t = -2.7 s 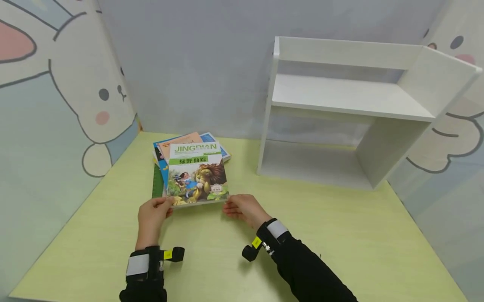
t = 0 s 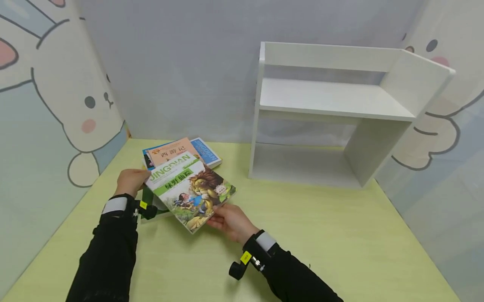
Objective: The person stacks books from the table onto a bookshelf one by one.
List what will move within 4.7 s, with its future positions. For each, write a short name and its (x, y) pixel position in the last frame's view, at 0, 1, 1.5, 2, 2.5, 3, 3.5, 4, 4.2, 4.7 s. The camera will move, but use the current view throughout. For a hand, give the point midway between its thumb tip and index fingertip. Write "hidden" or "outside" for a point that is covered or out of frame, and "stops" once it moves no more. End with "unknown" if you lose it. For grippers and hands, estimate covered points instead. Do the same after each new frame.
green and white book with lion cover: (189, 190) (205, 192) (220, 194) (246, 195) (263, 191) (281, 169) (313, 138) (317, 115) (318, 114) hidden
left hand: (154, 172) (165, 187) (182, 194) (203, 201) (219, 197) (233, 171) (261, 138) (271, 114) (272, 113) unknown
right hand: (216, 206) (245, 198) (267, 192) (292, 187) (312, 188) (333, 171) (372, 143) (375, 117) (377, 117) unknown

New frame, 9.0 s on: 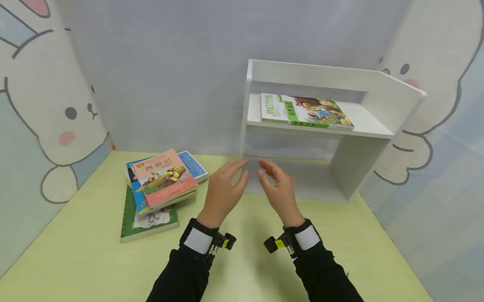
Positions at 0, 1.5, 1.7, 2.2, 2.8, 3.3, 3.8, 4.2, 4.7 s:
pink storybook: (164, 176) (165, 175) (165, 175) (173, 182) (176, 186) (180, 189) (188, 194) (196, 195) (202, 197)
left hand: (251, 166) (154, 198) (156, 199) (161, 206) (165, 208) (177, 211) (191, 215) (198, 216) (204, 213)
right hand: (263, 166) (203, 181) (202, 182) (209, 189) (203, 197) (202, 201) (214, 206) (221, 208) (229, 210)

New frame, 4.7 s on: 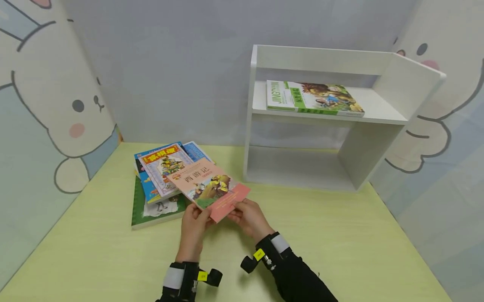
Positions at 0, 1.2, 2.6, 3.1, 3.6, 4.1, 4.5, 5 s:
pink storybook: (209, 188) (237, 205) (262, 207) (277, 200) (287, 197) (290, 189) (290, 185) (289, 179)
left hand: (211, 203) (203, 201) (233, 210) (248, 202) (262, 198) (269, 191) (271, 189) (273, 185)
right hand: (235, 200) (271, 208) (300, 206) (315, 204) (324, 204) (325, 197) (325, 192) (324, 188)

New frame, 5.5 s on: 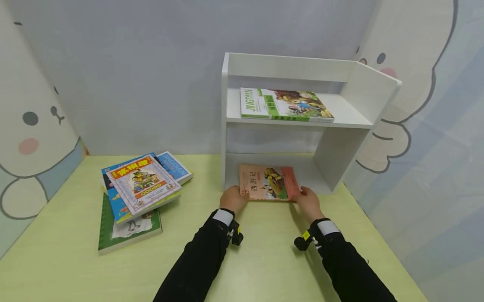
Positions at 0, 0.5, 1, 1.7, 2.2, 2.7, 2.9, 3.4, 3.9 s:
left hand: (250, 195) (249, 194) (248, 190) (248, 187) (248, 187) (250, 190) (250, 192) (252, 201) (210, 195)
right hand: (302, 190) (297, 195) (294, 193) (295, 188) (297, 188) (294, 189) (292, 191) (272, 189) (232, 192)

